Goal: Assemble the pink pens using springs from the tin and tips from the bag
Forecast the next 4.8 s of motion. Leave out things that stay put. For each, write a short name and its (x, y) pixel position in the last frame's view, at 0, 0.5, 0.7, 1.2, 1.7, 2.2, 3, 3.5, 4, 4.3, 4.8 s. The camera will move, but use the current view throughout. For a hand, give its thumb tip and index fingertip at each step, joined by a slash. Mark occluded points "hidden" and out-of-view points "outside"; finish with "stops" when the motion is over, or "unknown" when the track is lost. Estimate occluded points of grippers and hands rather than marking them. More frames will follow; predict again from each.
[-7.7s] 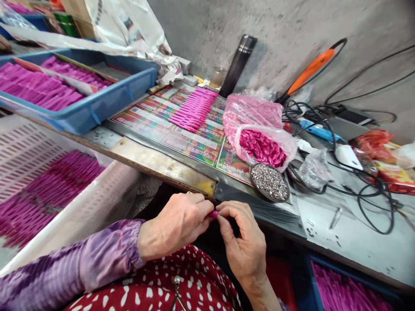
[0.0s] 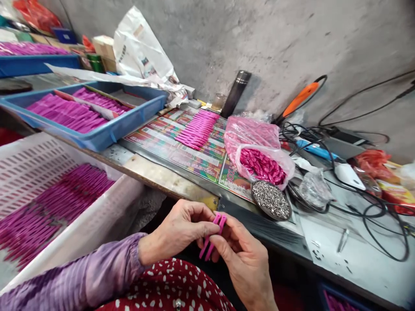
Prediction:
pink pen barrel half: (208, 237) (209, 236) (210, 236) (210, 237) (209, 236) (229, 187) (233, 182) (233, 198) (233, 198) (233, 198) (248, 172)
pink pen barrel half: (215, 239) (214, 239) (214, 239) (214, 239) (213, 238) (232, 189) (236, 184) (235, 200) (235, 201) (236, 200) (252, 174)
left hand: (226, 227)/(217, 230) (224, 227)/(216, 231) (224, 228)/(216, 232) (224, 229)/(215, 232) (224, 226)/(214, 229) (249, 178)/(235, 183) (254, 178)/(239, 181) (252, 198)/(241, 199) (250, 200)/(243, 199) (249, 198)/(241, 198) (269, 168)/(257, 170)
right hand: (212, 234)/(210, 216) (211, 233)/(210, 216) (211, 233)/(210, 216) (210, 235)/(210, 216) (209, 231)/(209, 213) (227, 183)/(227, 170) (231, 182)/(230, 171) (232, 198)/(233, 186) (232, 199)/(232, 187) (232, 198)/(234, 185) (245, 169)/(245, 161)

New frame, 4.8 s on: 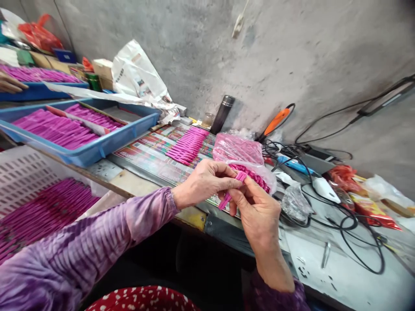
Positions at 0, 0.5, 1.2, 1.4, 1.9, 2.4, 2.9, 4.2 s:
pink pen barrel half: (231, 189) (210, 232) (212, 220) (208, 221) (204, 218) (205, 218) (207, 237) (199, 263)
pink pen barrel half: (234, 191) (212, 235) (213, 222) (209, 223) (205, 221) (206, 221) (208, 240) (200, 266)
glossy pink pen tip: hidden hidden hidden hidden hidden (267, 197) (237, 237) (218, 262)
left hand: (247, 185)/(238, 187) (230, 232)/(222, 230) (220, 225)/(220, 228) (215, 225)/(217, 226) (210, 220)/(212, 222) (211, 220)/(214, 223) (214, 240)/(217, 242) (204, 266)/(208, 265)
right hand: (228, 186)/(228, 178) (225, 218)/(221, 214) (227, 219)/(225, 222) (257, 204)/(251, 205) (265, 194)/(257, 195) (264, 197)/(260, 196) (240, 236)/(236, 230) (216, 262)/(214, 257)

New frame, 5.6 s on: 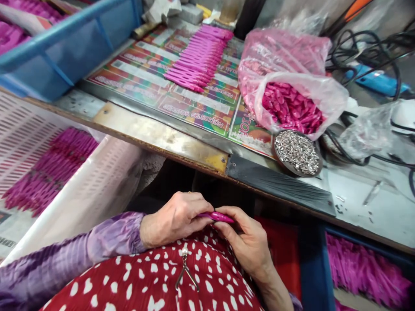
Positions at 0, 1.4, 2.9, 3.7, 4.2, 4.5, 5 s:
pink pen barrel half: (202, 215) (221, 198) hidden hidden hidden hidden hidden
pink pen barrel half: (202, 217) (222, 200) hidden hidden hidden hidden hidden
glossy pink pen tip: (222, 218) (240, 201) (235, 201) (232, 202) (240, 204) (245, 206) (239, 189)
left hand: (213, 217)/(212, 215) (222, 197)/(228, 200) (228, 198)/(226, 202) (222, 205)/(218, 211) (226, 205)/(223, 212) (232, 203)/(232, 209) (225, 187)/(228, 191)
right hand: (217, 218)/(215, 214) (283, 189)/(279, 183) (252, 199)/(250, 208) (240, 203)/(234, 210) (233, 199)/(232, 207) (250, 195)/(241, 200) (291, 166)/(285, 158)

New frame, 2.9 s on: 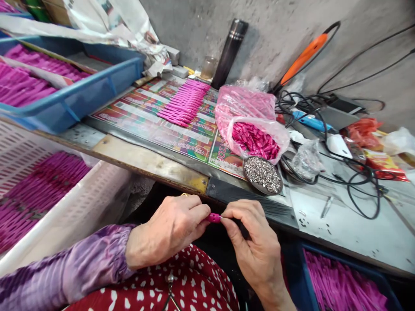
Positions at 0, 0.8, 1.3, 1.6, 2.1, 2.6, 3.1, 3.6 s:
glossy pink pen tip: (214, 218) (211, 219) (217, 221) (222, 222) (217, 207) (217, 208) (215, 212) (212, 216)
small metal spring: hidden hidden hidden hidden hidden hidden (257, 189) (218, 216)
left hand: (208, 216)/(206, 220) (203, 222)/(200, 229) (206, 222)/(205, 230) (211, 220)/(212, 226) (205, 205)/(209, 209) (205, 206)/(210, 209) (202, 210)/(205, 214) (205, 218)/(206, 221)
right hand: (225, 215)/(223, 222) (216, 219)/(212, 226) (212, 216)/(212, 224) (224, 212)/(219, 218) (257, 186)/(254, 180) (257, 185)/(253, 183) (260, 188)/(258, 194) (222, 214)/(220, 221)

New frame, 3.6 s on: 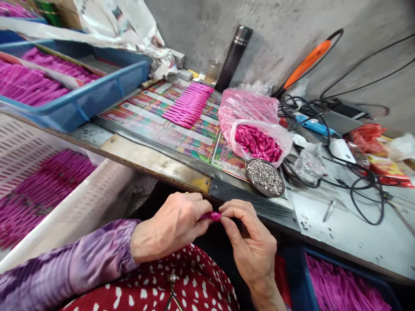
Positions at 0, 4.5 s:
left hand: (208, 217)/(208, 221) (200, 86)/(201, 84)

